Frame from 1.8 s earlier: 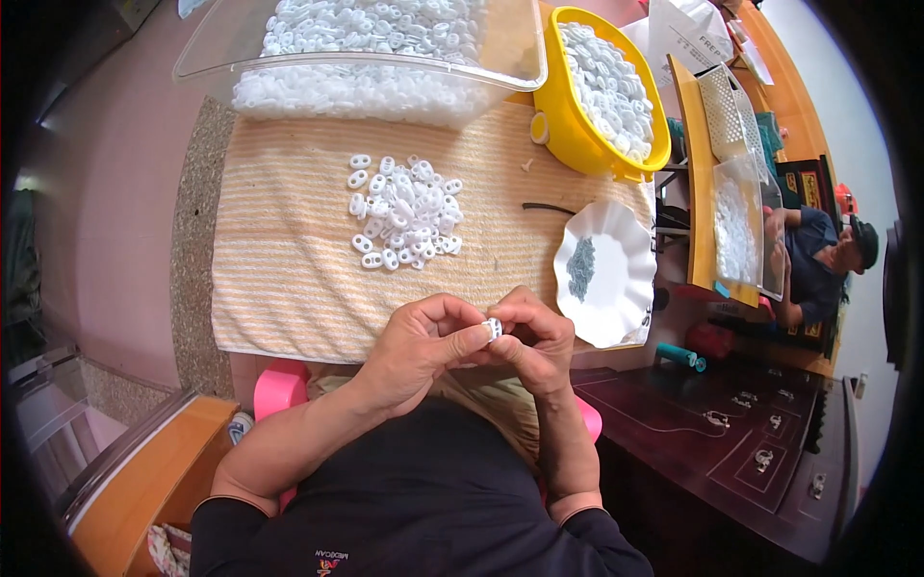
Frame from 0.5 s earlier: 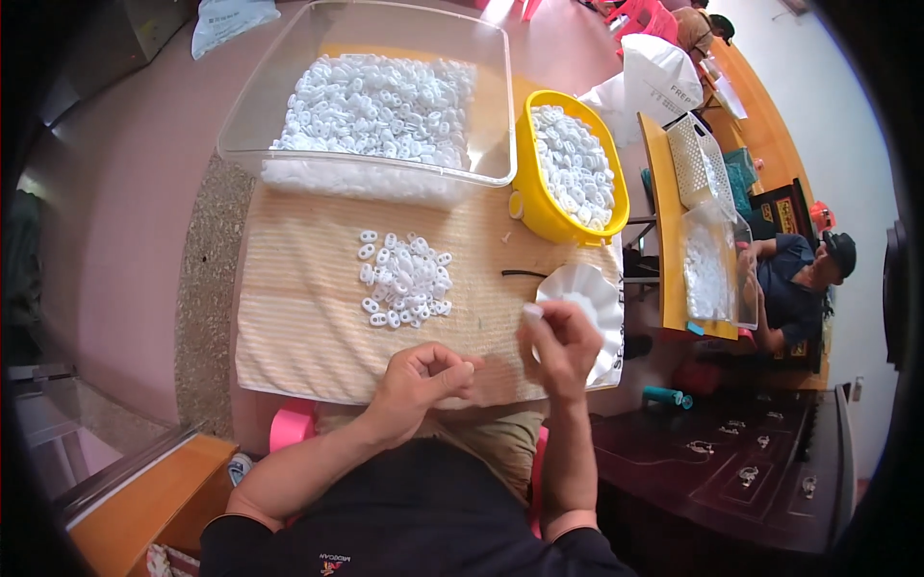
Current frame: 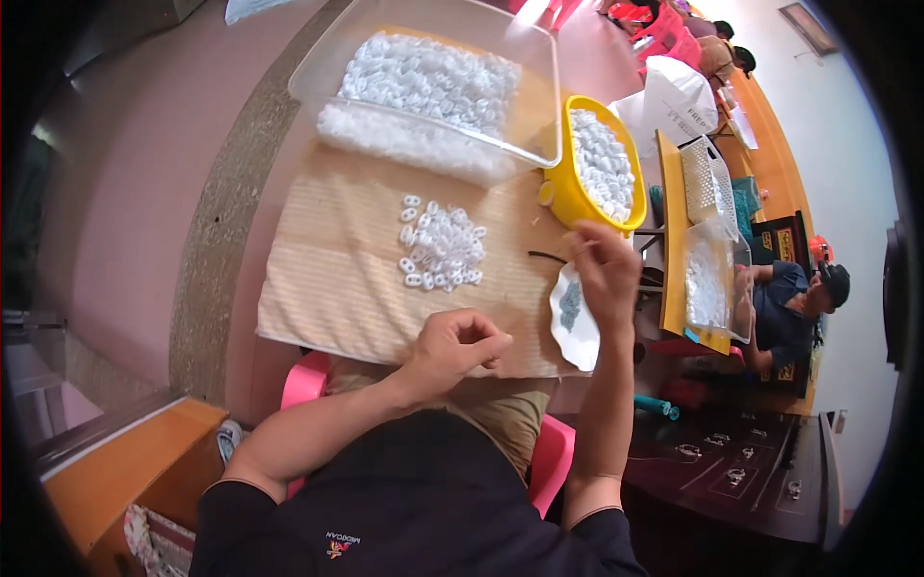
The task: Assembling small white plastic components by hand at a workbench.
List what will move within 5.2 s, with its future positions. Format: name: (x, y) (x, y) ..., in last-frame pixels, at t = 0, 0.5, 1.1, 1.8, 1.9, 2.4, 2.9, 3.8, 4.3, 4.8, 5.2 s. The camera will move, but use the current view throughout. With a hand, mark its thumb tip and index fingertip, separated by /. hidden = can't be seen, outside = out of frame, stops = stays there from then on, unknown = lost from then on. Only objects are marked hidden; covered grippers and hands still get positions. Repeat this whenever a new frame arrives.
small white plastic insert: hidden hidden hidden (493, 283) (493, 281) (504, 278) (498, 316) (502, 338) (494, 326) stops
left hand: (505, 340)/(499, 345) (519, 377)/(512, 376) (511, 353)/(505, 353) (509, 346)/(501, 348) (508, 345)/(500, 347) (505, 335)/(497, 339) (494, 318)/(493, 321) (501, 343)/(503, 337) (494, 331)/(502, 317) (490, 323)/(489, 318) (493, 329)/(492, 323)
right hand: (572, 241)/(577, 229) (484, 290)/(487, 273) (487, 278)/(487, 268) (480, 280)/(484, 272) (480, 279)/(484, 272) (490, 272)/(490, 265) (505, 308)/(501, 302) (518, 301)/(520, 294) (510, 297)/(511, 289) (513, 318)/(512, 315) (506, 329)/(504, 326)

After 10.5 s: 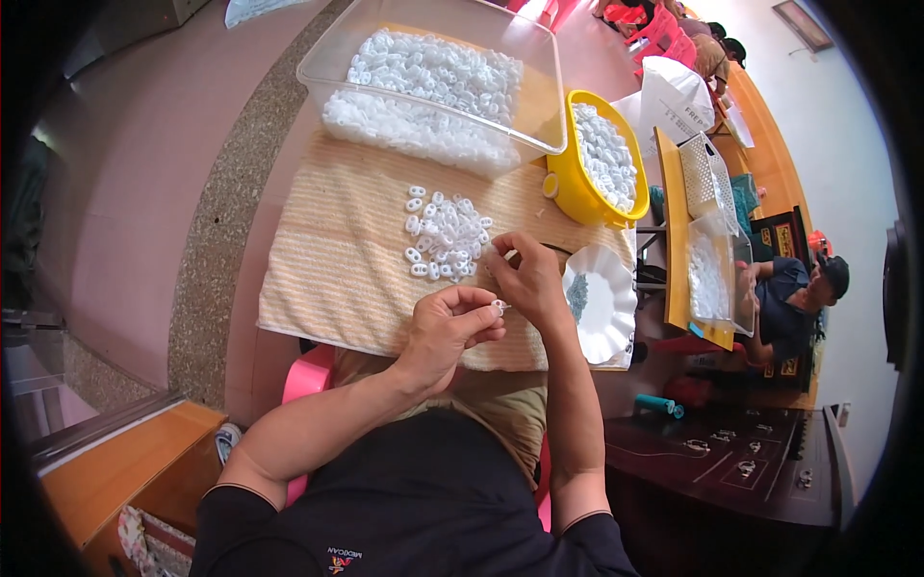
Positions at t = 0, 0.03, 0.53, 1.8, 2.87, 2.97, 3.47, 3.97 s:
white two-hole plastic housing: (491, 251) (492, 252) (519, 290) (511, 297) (501, 307) (501, 308) (514, 310) (510, 312)
right hand: (493, 256)/(498, 246) (494, 259)/(499, 247) (516, 299)/(518, 277) (512, 307)/(511, 284) (509, 317)/(505, 300) stops

